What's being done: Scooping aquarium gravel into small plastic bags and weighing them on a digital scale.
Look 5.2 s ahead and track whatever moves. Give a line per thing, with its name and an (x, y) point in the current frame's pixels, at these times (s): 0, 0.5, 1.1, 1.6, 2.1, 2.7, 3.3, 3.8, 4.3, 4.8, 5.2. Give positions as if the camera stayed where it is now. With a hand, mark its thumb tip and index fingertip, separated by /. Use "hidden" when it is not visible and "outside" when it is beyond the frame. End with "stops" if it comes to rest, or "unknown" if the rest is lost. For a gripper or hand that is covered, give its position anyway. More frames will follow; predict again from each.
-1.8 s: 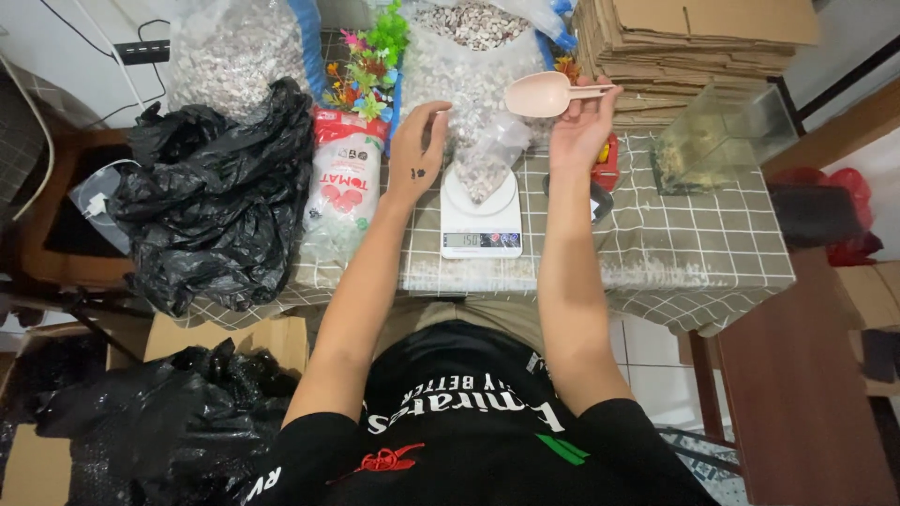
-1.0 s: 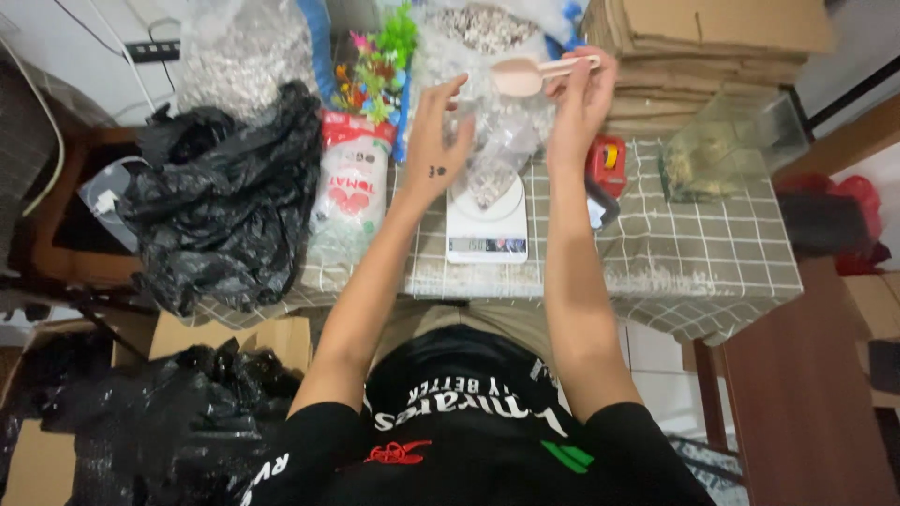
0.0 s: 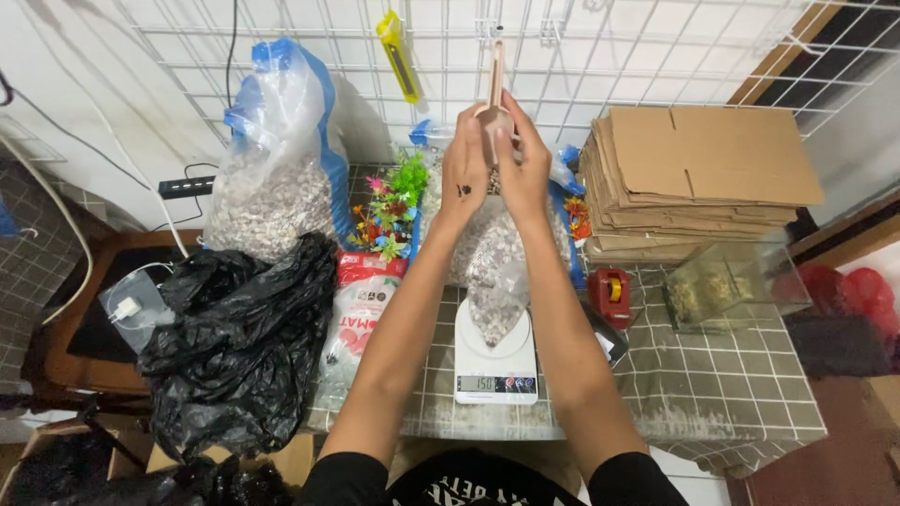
pale pink plastic scoop: (494, 112) (484, 107) (483, 96) stops
small clear plastic bag of gravel: (496, 297) (496, 297) (496, 297) (503, 301) (494, 267) (498, 252) (499, 256) (499, 262) (497, 283) (494, 299) (493, 301)
left hand: (475, 121)/(491, 104) (460, 110)/(476, 90) (464, 166)/(447, 143) (504, 277)/(504, 270) (481, 272)/(477, 270) (495, 268)/(477, 247) (494, 273)/(486, 264) (495, 271)/(484, 260) (459, 251)/(465, 247) (481, 268)/(486, 266) (472, 265)/(473, 261)
right hand: (498, 130)/(503, 95) (485, 121)/(495, 82) (503, 181)/(505, 157) (547, 229)/(537, 216) (524, 243)/(516, 229) (503, 259)/(513, 227) (508, 251)/(510, 238) (515, 254)/(509, 253) (506, 264)/(502, 264) (486, 272)/(482, 271) (481, 279)/(484, 288)

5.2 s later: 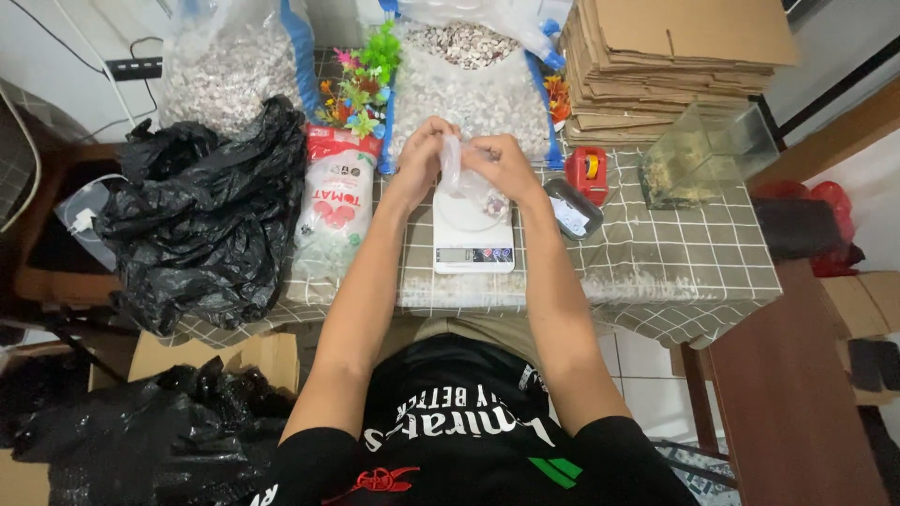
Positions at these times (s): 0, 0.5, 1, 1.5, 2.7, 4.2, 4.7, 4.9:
small clear plastic bag of gravel: (471, 179) (472, 157) (478, 153) (478, 145) (474, 153) (483, 140) (475, 143) (471, 150)
left hand: (449, 140)/(450, 136) (431, 124)/(431, 110) (453, 122)/(453, 121) (442, 121)/(447, 115) (441, 132)/(444, 130) (462, 131)/(454, 110) (443, 125)/(436, 116) (431, 114)/(425, 104)
right hand: (458, 155)/(461, 165) (469, 142)/(471, 150) (484, 117)/(489, 136) (479, 120)/(485, 131) (477, 132)/(476, 146) (501, 111)/(499, 127) (488, 115)/(486, 118) (484, 119)/(480, 122)

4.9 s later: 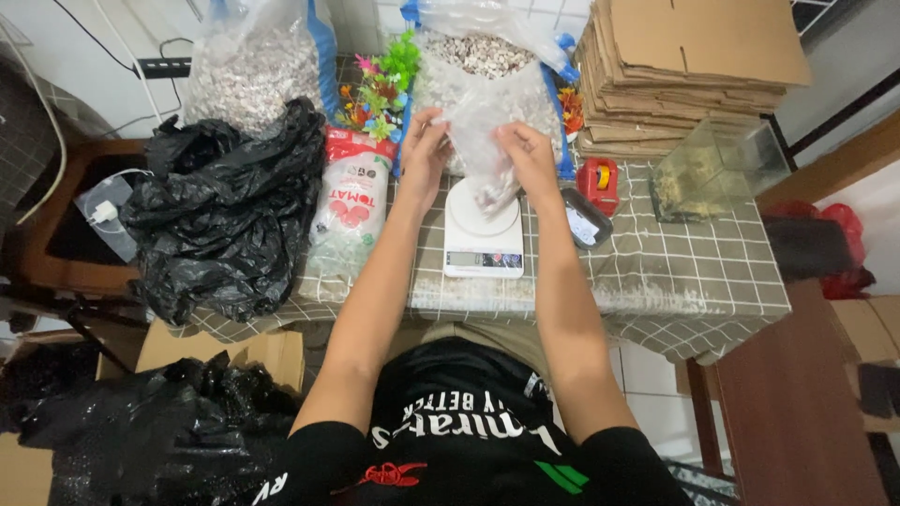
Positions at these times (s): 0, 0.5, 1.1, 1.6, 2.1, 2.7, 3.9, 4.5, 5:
small clear plastic bag of gravel: (482, 157) (475, 167) (480, 163) (484, 154) (462, 150) (473, 165) (473, 169) (471, 162) (476, 162)
left hand: (445, 121)/(440, 111) (446, 135)/(444, 133) (439, 133)/(431, 143) (475, 143)/(477, 148) (442, 129)/(441, 144) (468, 133)/(474, 139) (476, 145)/(478, 160) (459, 133)/(456, 139) (467, 139)/(467, 147)
right hand: (497, 128)/(493, 130) (500, 131)/(504, 103) (509, 124)/(524, 105) (522, 121)/(549, 76) (494, 150)/(509, 91) (520, 123)/(520, 140) (504, 134)/(521, 103) (502, 123)/(508, 120) (514, 120)/(510, 120)

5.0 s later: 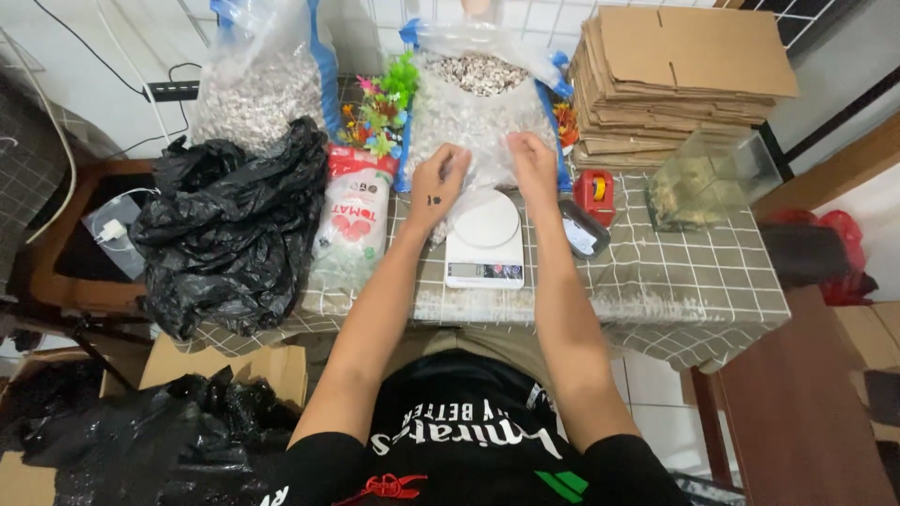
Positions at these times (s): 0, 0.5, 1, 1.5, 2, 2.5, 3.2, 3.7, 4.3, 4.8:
small clear plastic bag of gravel: (475, 174) (477, 182) (476, 182) (479, 170) (468, 169) (427, 159) (446, 130) (472, 120) (482, 125) (478, 155)
left hand: (467, 152)/(466, 160) (473, 156)/(473, 170) (474, 162)/(474, 173) (461, 152)/(464, 164) (456, 146)/(458, 150) (415, 125)/(411, 130) (415, 124)/(410, 109) (461, 139)/(468, 147) (464, 140)/(459, 129) (437, 131)/(441, 119)
right hand: (512, 134)/(508, 133) (512, 138)/(507, 136) (512, 144)/(501, 139) (537, 133)/(532, 133) (510, 134)/(515, 136) (478, 161)/(484, 152) (484, 151)/(477, 151) (499, 140)/(501, 134) (507, 135)/(514, 133) (506, 147)/(510, 140)

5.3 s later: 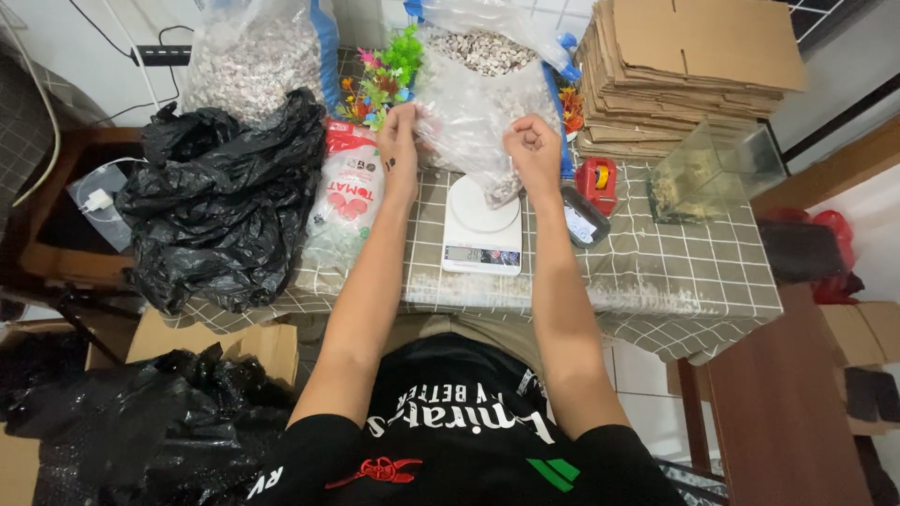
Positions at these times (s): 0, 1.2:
right hand: (509, 134)/(512, 130) (492, 153)/(492, 154)

